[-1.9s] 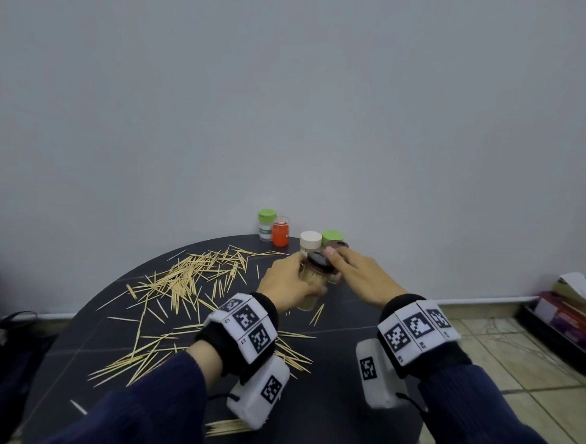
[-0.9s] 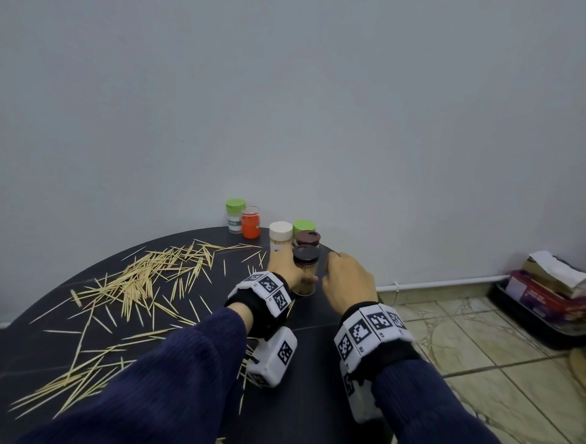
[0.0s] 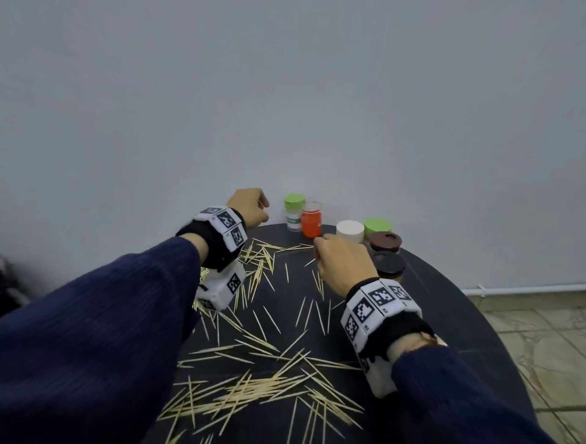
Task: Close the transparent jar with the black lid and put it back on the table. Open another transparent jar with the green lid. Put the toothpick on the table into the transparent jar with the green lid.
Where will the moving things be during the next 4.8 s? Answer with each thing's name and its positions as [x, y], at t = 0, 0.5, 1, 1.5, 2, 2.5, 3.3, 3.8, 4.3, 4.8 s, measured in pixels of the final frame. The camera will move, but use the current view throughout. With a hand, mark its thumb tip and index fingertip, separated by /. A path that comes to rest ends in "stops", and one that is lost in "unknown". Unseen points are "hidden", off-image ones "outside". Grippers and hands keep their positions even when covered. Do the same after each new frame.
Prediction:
transparent jar with teal label: [294, 219] [295, 221] [286, 215] [270, 240] [289, 315] [300, 301] [277, 267] [251, 259] [243, 264] [242, 265]
green jar lid: [294, 201] [299, 202] [291, 194] [274, 208] [304, 290] [368, 263] hidden hidden hidden hidden
left hand: [265, 217]/[266, 205] [300, 213]/[297, 186] [295, 211]/[283, 185] [290, 232]/[281, 197] [320, 319]/[296, 269] [324, 318]/[310, 274] [292, 270]/[280, 235] [261, 259]/[252, 228] [257, 265]/[248, 234] [253, 266]/[244, 233]
right hand: [318, 253]/[314, 246] [314, 250]/[312, 245] [320, 251]/[317, 244] [326, 267]/[323, 263] [291, 285]/[301, 274] [351, 262]/[360, 233] [342, 315]/[341, 295] [315, 305]/[334, 277] [317, 320]/[319, 302] [342, 297]/[338, 275]

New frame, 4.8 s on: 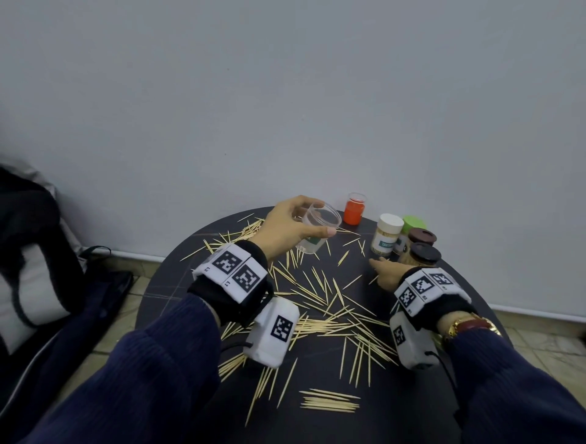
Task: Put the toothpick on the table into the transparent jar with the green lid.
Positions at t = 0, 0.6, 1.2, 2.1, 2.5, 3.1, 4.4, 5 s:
transparent jar with teal label: [317, 229] [310, 228] [305, 229] [295, 237] [266, 235] [267, 243] [262, 255] [257, 259]
bunch of toothpicks: hidden hidden hidden hidden hidden [301, 312] [299, 312] [309, 292]
left hand: [336, 229]/[324, 203] [327, 229]/[319, 203] [322, 228]/[313, 202] [315, 240]/[307, 212] [285, 239]/[278, 211] [286, 248]/[279, 218] [281, 264]/[276, 232] [276, 265]/[272, 234]
right hand: [380, 274]/[375, 258] [378, 292]/[357, 281] [376, 286]/[370, 280] [392, 300]/[400, 294] [343, 295]/[344, 286] [302, 336]/[289, 288] [303, 309]/[307, 301] [307, 291]/[307, 288]

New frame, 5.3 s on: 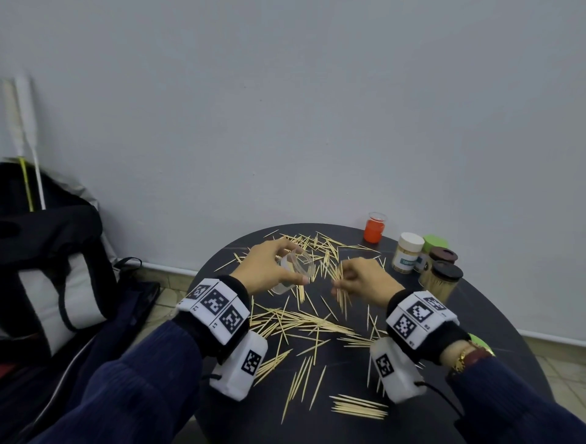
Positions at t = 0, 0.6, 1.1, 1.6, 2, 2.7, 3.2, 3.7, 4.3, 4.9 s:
transparent jar with teal label: [292, 272] [304, 277] [295, 275] [247, 258] [214, 266] [211, 264] [223, 266] [263, 274] [300, 273] [303, 278]
bunch of toothpicks: [342, 287] [319, 238] [301, 260] hidden hidden hidden hidden hidden hidden hidden
bunch of toothpicks: hidden hidden [272, 320] [272, 320] [236, 329] [236, 329] [275, 297] [309, 237] [315, 240] [305, 260]
left hand: [309, 277]/[304, 249] [322, 271]/[309, 251] [311, 269]/[301, 250] [265, 252]/[253, 236] [230, 258]/[222, 242] [229, 256]/[218, 240] [240, 260]/[230, 241] [282, 269]/[274, 249] [318, 268]/[308, 247] [324, 273]/[315, 252]
right hand: [332, 280]/[334, 282] [315, 234]/[315, 235] [303, 239]/[302, 234] [278, 344]/[271, 285] [262, 360]/[257, 306] [262, 326]/[263, 317] [291, 298]/[289, 292] [315, 238]/[315, 238] [316, 238]/[309, 235] [320, 249]/[312, 246]

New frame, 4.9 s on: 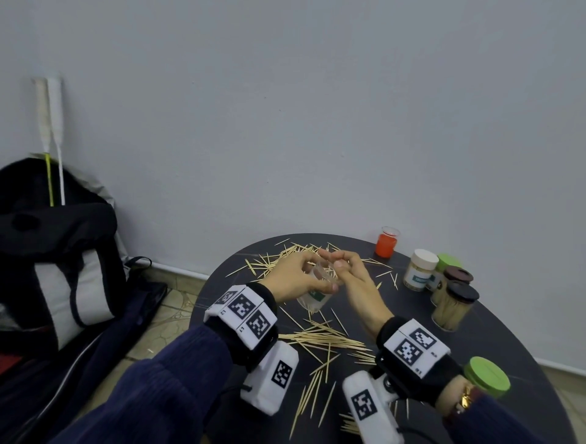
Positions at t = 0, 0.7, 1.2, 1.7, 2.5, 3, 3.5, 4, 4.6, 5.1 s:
transparent jar with teal label: [317, 289] [210, 262] [208, 264] [223, 265] [281, 268] [285, 270] [283, 269] [254, 254] [233, 253] [260, 274]
bunch of toothpicks: hidden hidden hidden [269, 333] [314, 341] [313, 344] [300, 341] [304, 338] [321, 319] [327, 262]
left hand: [338, 286]/[329, 264] [228, 253]/[221, 237] [227, 254]/[219, 237] [240, 259]/[233, 240] [300, 265]/[291, 246] [306, 267]/[296, 247] [302, 266]/[293, 247] [270, 246]/[263, 231] [250, 243]/[244, 227] [281, 271]/[275, 251]
right hand: [335, 262]/[328, 257] [239, 349]/[235, 320] [237, 330]/[239, 321] [272, 325]/[266, 326] [308, 376]/[319, 328] [307, 395]/[305, 328] [302, 345]/[301, 329] [315, 335]/[314, 334] [316, 312]/[318, 312] [319, 240]/[320, 232]

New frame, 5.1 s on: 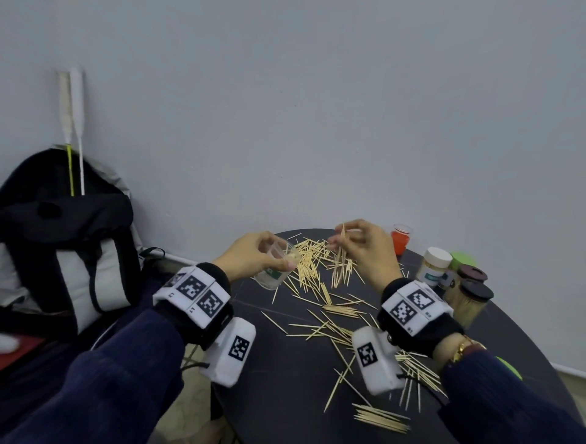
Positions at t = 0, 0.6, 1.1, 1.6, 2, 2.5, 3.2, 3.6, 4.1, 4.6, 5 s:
transparent jar with teal label: [276, 266] [277, 269] [231, 263] [214, 259] [248, 259] [299, 258] [312, 264] [312, 265] [314, 267] [325, 274] [337, 276]
bunch of toothpicks: [342, 256] [292, 238] hidden hidden hidden hidden hidden hidden hidden hidden hidden
bunch of toothpicks: hidden hidden hidden hidden hidden [375, 342] [359, 351] [357, 355] [348, 345] [348, 338] [372, 306]
left hand: [297, 264]/[290, 244] [293, 262]/[290, 244] [247, 254]/[245, 236] [231, 249]/[226, 233] [265, 250]/[260, 233] [317, 253]/[311, 236] [330, 260]/[325, 242] [330, 263]/[324, 246] [334, 265]/[324, 246] [348, 272]/[338, 251] [357, 275]/[349, 252]
right hand: [335, 235]/[335, 227] [285, 231]/[289, 225] [268, 243]/[269, 240] [249, 334]/[245, 336] [332, 327]/[327, 330] [401, 319]/[407, 304] [363, 396]/[350, 330] [362, 382]/[351, 336] [356, 345]/[358, 330] [373, 341]/[361, 333] [383, 321]/[376, 313]

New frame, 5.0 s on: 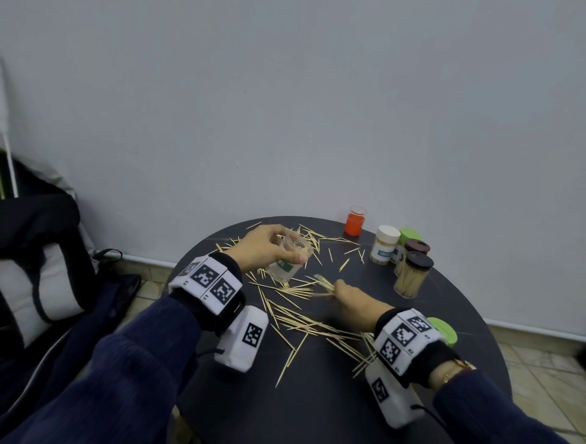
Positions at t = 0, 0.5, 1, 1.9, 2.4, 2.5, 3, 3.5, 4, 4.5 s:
transparent jar with teal label: [288, 259] [301, 267] [311, 258] [329, 266] [326, 265] [325, 265] [325, 267] [322, 267] [317, 266] [314, 264]
bunch of toothpicks: [327, 285] [355, 216] [332, 225] [336, 254] hidden hidden hidden hidden hidden hidden
bunch of toothpicks: hidden hidden hidden [371, 337] [373, 338] [370, 338] [360, 333] [357, 320] [354, 295] [364, 216]
left hand: [306, 256]/[300, 235] [319, 264]/[318, 246] [327, 252]/[323, 234] [346, 260]/[342, 240] [344, 259]/[337, 238] [343, 260]/[336, 238] [342, 260]/[335, 240] [339, 263]/[332, 240] [334, 262]/[330, 242] [331, 261]/[327, 240]
right hand: [336, 298]/[330, 291] [352, 216]/[345, 204] [327, 218]/[322, 208] [361, 231]/[360, 225] [375, 367]/[367, 322] [368, 359]/[363, 328] [363, 330]/[366, 327] [364, 324]/[361, 305] [349, 292]/[359, 290] [361, 212]/[361, 210]

